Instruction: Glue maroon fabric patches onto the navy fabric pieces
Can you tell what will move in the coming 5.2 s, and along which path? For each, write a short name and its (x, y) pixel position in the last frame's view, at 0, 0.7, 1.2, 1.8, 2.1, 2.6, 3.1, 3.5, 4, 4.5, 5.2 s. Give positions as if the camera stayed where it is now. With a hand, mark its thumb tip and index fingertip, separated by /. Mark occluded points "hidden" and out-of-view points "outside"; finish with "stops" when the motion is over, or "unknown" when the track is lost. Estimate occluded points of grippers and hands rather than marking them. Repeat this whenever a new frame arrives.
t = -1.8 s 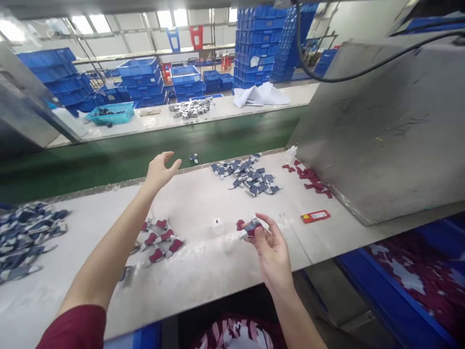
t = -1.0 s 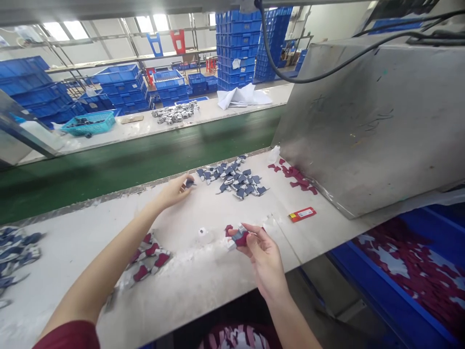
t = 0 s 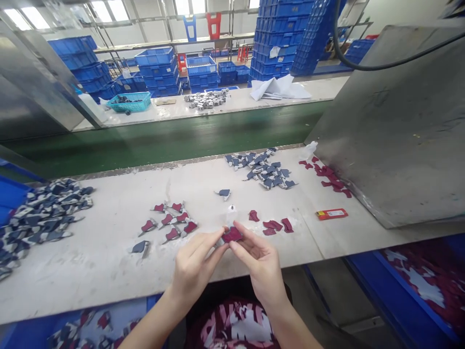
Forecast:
translucent glue bottle: (232, 214) (232, 214) (257, 219) (266, 238) (261, 237) (256, 233) (260, 234) (263, 236) (252, 235) (250, 235) (261, 238)
navy piece with maroon patch: (232, 235) hidden hidden (162, 210) stops
navy and white fabric piece: (224, 193) (224, 193) (228, 198) (229, 228) (228, 231) stops
left hand: (223, 244)/(229, 230) (178, 207)/(181, 200) (225, 202)/(231, 195) (228, 232)/(228, 228) (226, 236)/(228, 230) stops
right hand: (230, 242)/(231, 222) (225, 232)/(225, 222) (242, 233)/(255, 217) (257, 234)/(256, 227) (248, 234)/(249, 229) (246, 231)/(246, 227) (250, 231)/(250, 227) (253, 232)/(252, 232) (241, 233)/(242, 230) (241, 232)/(240, 228) (251, 233)/(250, 232)

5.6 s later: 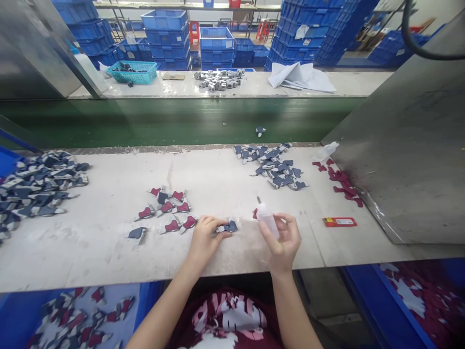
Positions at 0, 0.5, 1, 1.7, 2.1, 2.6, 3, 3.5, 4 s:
translucent glue bottle: (267, 221) (235, 201) stops
navy and white fabric piece: (230, 227) (230, 226) (230, 226) (228, 231) (232, 229) (234, 231) (234, 232) (238, 239) (239, 242)
maroon fabric patch: hidden hidden hidden (248, 226) (242, 232) (234, 234) (235, 236) hidden hidden
maroon fabric patch: (256, 213) (256, 213) (262, 211) (268, 194) stops
left hand: (229, 232)/(229, 226) (229, 232)/(229, 225) (230, 232)/(229, 226) (229, 236)/(228, 229) (231, 239)/(230, 226) (236, 240)/(234, 229) (240, 241)/(234, 231) (242, 247)/(237, 237) (243, 250)/(240, 243)
right hand: (260, 221)/(271, 216) (241, 208)/(255, 194) (263, 212)/(259, 210) (249, 225)/(244, 222) (244, 229)/(248, 231) (238, 231)/(241, 233) (241, 233)/(240, 235) (242, 243)/(239, 233) (243, 244)/(239, 238)

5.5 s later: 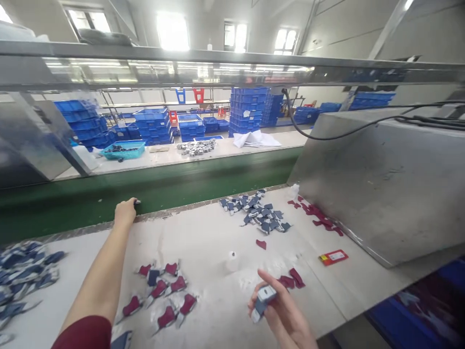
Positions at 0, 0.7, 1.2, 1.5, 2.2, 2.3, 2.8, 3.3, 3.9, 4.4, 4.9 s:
translucent glue bottle: (232, 262) (232, 262) (232, 262) (232, 262) (232, 262) (232, 262) (232, 262) (232, 262) (239, 257) (307, 292) (292, 291)
navy and white fabric piece: hidden (263, 299) (258, 315) (255, 311) (258, 309) (259, 309) (262, 321) (264, 333) (190, 287) stops
navy and white fabric piece: (136, 204) (218, 233) (218, 233) (218, 233) (218, 233) (218, 233) (218, 233) (218, 233) (218, 233) (240, 264) (240, 286)
maroon fabric patch: hidden (265, 305) (261, 322) (257, 317) (259, 309) (260, 309) (263, 318) (259, 326) (190, 285) stops
left hand: (147, 198)/(143, 198) (251, 323)/(248, 294) (251, 332)/(258, 311) (257, 323)/(255, 309) (265, 322)/(258, 303) (266, 323)/(257, 302) (259, 327)/(257, 304) (257, 321)/(264, 326) (200, 246)/(201, 238) (237, 252)/(230, 260) (229, 288)/(231, 283)

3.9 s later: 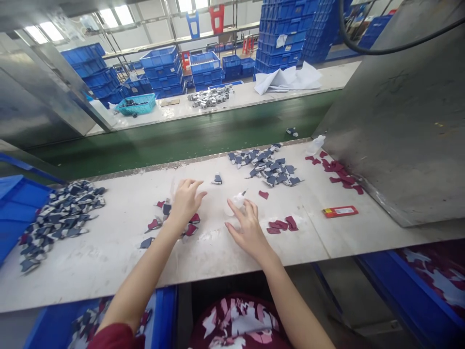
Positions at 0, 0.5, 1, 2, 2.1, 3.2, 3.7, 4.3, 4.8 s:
translucent glue bottle: (237, 202) (294, 231) (280, 229) (264, 231) (264, 231) (272, 236) (259, 231) (261, 232) (273, 232)
navy and white fabric piece: (217, 179) (233, 205) (232, 221) (234, 230) stops
left hand: (203, 191)/(205, 185) (236, 197)/(230, 204) (226, 223)/(229, 220) (226, 234)/(230, 232) stops
right hand: (228, 220)/(225, 200) (278, 227)/(280, 215) (266, 225)/(273, 222) (255, 225)/(258, 227) (255, 225)/(259, 227) (263, 228)/(265, 232) (251, 226)/(253, 227) (254, 225)/(256, 233) (266, 224)/(268, 227)

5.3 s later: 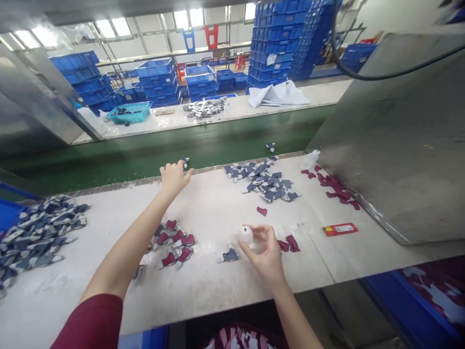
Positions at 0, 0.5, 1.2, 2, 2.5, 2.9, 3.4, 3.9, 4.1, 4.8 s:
navy and white fabric piece: (230, 256) (230, 256) (230, 256) (227, 253) (234, 265) (235, 270) (233, 273) (237, 289) (237, 290) (238, 294)
maroon fabric patch: (262, 210) (262, 210) (257, 212) (265, 253) (236, 267) (237, 272) (238, 273) hidden hidden hidden
navy and white fabric piece: (185, 163) (212, 158) (216, 169) (221, 179) stops
navy and white fabric piece: (270, 147) (270, 147) (258, 150) hidden hidden hidden hidden hidden hidden hidden
left hand: (192, 171)/(185, 166) (210, 162)/(210, 158) (253, 153)/(251, 156) (225, 258)/(224, 249) (231, 273)/(232, 264) (237, 280)/(233, 268) (236, 282)/(231, 272) (244, 302)/(240, 283) (245, 302)/(239, 284) (246, 303)/(239, 292)
right hand: (241, 241)/(252, 231) (267, 215)/(269, 209) (262, 214)/(260, 217) (270, 251)/(268, 250) (241, 269)/(241, 270) (243, 275)/(242, 276) (242, 278)/(240, 278) (245, 295)/(242, 287) (246, 294)/(240, 283) (245, 291)/(239, 291)

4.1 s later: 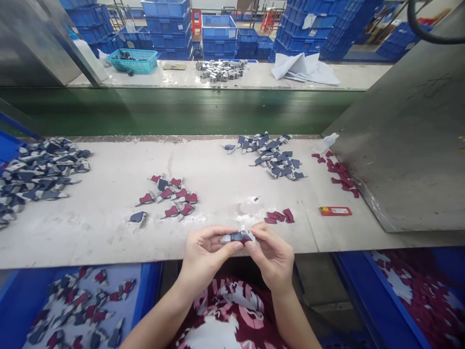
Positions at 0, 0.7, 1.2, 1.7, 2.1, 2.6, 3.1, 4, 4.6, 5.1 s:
translucent glue bottle: (252, 205) (252, 205) (252, 205) (252, 205) (252, 205) (252, 205) (252, 205) (293, 237) (268, 227) (270, 225)
navy and white fabric piece: (238, 237) (239, 239) (236, 235) (232, 226) (228, 230) (225, 230) (154, 197) (155, 192) stops
navy and white fabric piece: (258, 161) (258, 161) (258, 161) (258, 161) (258, 161) (258, 161) (258, 161) (243, 176) (236, 217) (236, 218)
left hand: (246, 244)/(240, 233) (246, 245)/(240, 238) (240, 241)/(236, 234) (231, 234)/(230, 218) (221, 233)/(226, 226) (223, 232)/(228, 230) (163, 195)/(164, 192) (240, 172)/(242, 171) (230, 217)/(235, 214) (231, 217)/(234, 214)
right hand: (245, 242)/(241, 233) (244, 239)/(240, 238) (242, 234)/(236, 232) (238, 225)/(232, 223) (230, 233)/(236, 223) (233, 229)/(228, 231) (241, 219)/(246, 217) (278, 232)/(286, 219) (261, 220)/(258, 218) (264, 218)/(260, 219)

